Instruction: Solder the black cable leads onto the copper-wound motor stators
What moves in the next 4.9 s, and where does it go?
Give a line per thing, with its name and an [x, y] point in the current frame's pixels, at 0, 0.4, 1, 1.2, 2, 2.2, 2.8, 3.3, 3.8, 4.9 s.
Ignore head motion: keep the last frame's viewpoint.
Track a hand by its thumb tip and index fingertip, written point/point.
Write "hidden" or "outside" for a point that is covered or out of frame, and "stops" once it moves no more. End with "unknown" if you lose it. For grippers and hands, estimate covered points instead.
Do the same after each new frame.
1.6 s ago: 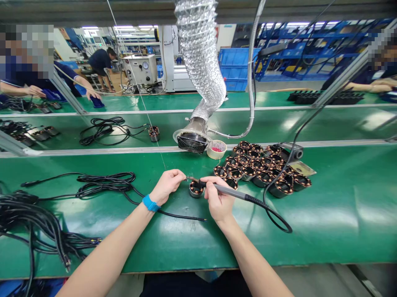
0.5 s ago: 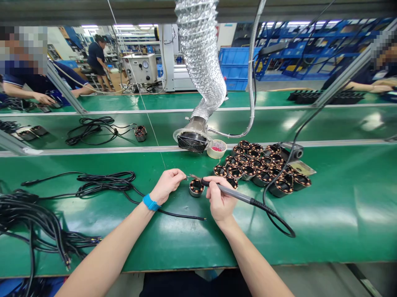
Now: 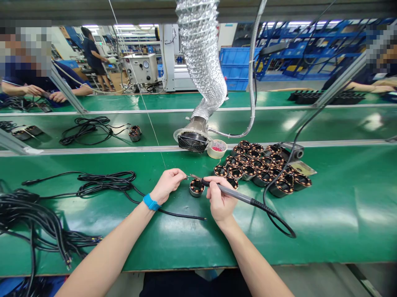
gray soldering iron: [231, 192] [231, 192] [223, 191] [211, 188] [202, 189] [205, 187] [235, 197] [233, 195] [235, 195] [236, 197]
left hand: [187, 175]/[184, 179] [187, 176]/[184, 179] [188, 176]/[185, 180] [190, 176]/[187, 181] [191, 179]/[185, 186] stops
right hand: [212, 181]/[204, 179] [212, 181]/[204, 179] [207, 179]/[201, 175] [200, 178]/[196, 169] [196, 182]/[189, 172] [197, 181]/[192, 170] [217, 183]/[206, 188] [214, 182]/[203, 188] [218, 182]/[206, 187] [218, 183]/[206, 187]

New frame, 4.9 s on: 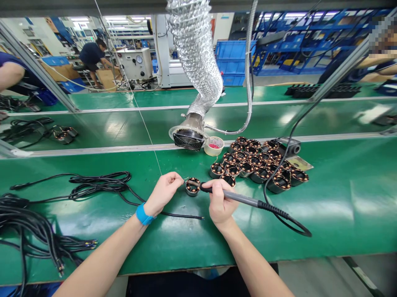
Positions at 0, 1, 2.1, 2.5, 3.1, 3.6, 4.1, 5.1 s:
gray soldering iron: [233, 196] [232, 196] [193, 192] stops
right hand: [215, 182]/[202, 187] [214, 183]/[202, 187] [189, 185]/[179, 173] [189, 187]/[178, 175] stops

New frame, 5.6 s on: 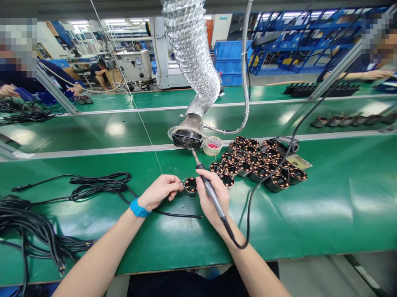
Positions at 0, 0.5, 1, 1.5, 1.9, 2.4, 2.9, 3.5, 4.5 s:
gray soldering iron: [210, 191] [227, 217] [226, 211] [228, 207] [232, 207] [230, 208] [224, 207] [199, 189] [208, 191]
black power cable: [103, 184] [102, 184] [103, 184] [103, 184] [103, 184] [103, 184] [102, 183] [94, 185] [95, 186]
thin solder wire: [155, 151] [153, 151] [154, 151] [153, 152] [154, 152] [153, 153] [152, 150] [146, 148] [150, 150]
left hand: [185, 187]/[182, 191] [185, 188]/[182, 191] [186, 187]/[182, 191] [186, 187]/[182, 191] [186, 188]/[182, 191] [185, 188]/[182, 192] [186, 187]/[182, 191] [180, 181]/[175, 183] [183, 180]/[177, 186]
right hand: [200, 180]/[196, 174] [210, 201]/[203, 202] [207, 198]/[200, 199] [209, 196]/[201, 196] [215, 197]/[206, 194] [213, 196]/[205, 196] [210, 194]/[203, 188] [189, 189]/[188, 173] [194, 188]/[196, 174]

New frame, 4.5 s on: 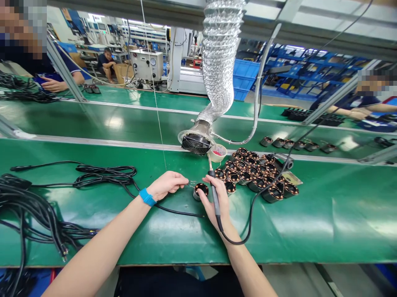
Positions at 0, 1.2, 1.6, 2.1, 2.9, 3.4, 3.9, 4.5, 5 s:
gray soldering iron: [215, 194] [214, 196] [227, 216] [225, 214] [227, 214] [230, 212] [230, 213] [233, 215] [207, 193]
right hand: [201, 190]/[206, 177] [206, 188]/[206, 179] [213, 202]/[206, 200] [211, 200]/[204, 198] [211, 201]/[205, 198] [217, 202]/[210, 198] [215, 203]/[209, 199] [220, 202]/[214, 196] [197, 192]/[199, 176]

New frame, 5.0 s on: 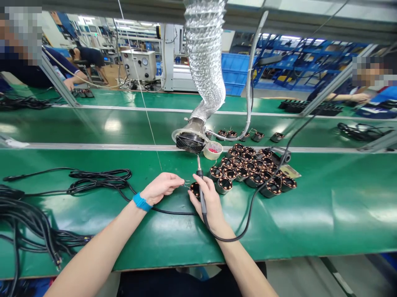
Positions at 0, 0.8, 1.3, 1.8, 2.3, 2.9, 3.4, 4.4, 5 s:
gray soldering iron: [202, 192] [203, 191] [203, 195] [202, 194] [204, 192] [204, 193] [204, 191] [195, 180] [195, 184]
copper-wound motor stator: [195, 191] [196, 190] [198, 192] [197, 192] [197, 189] [197, 188] [198, 187] [190, 184] [192, 185]
black power cable: [104, 180] [96, 188] [92, 192] [91, 189] [101, 184] [107, 180] [109, 182] [105, 181] [129, 177]
right hand: [192, 191]/[193, 175] [193, 192]/[193, 178] [193, 193]/[194, 180] [194, 193]/[194, 180] [195, 192]/[192, 180] [194, 192]/[193, 179] [195, 192]/[193, 179] [192, 179]/[186, 169] [188, 185]/[186, 172]

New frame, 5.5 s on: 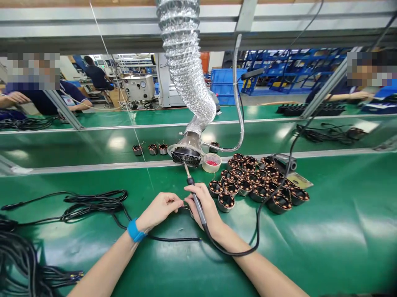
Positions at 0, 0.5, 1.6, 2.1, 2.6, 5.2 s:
gray soldering iron: [197, 202] [197, 202] [201, 212] [207, 200] [203, 197] hidden
copper-wound motor stator: [190, 205] [190, 206] [196, 207] [195, 205] [194, 204] [206, 219]
black power cable: [96, 204] [96, 204] [111, 201] stops
thin solder wire: [148, 171] [155, 172] [154, 176] stops
bunch of copper-wound stators: [152, 149] [152, 149] [152, 149] [152, 149] [125, 142] [254, 266]
left hand: [186, 201]/[181, 211] [183, 197]/[183, 209] [112, 150]/[114, 149] unknown
right hand: [190, 198]/[184, 189] [190, 198]/[184, 189] [192, 202]/[188, 192] [198, 199]/[196, 189] [197, 199]/[192, 191] unknown

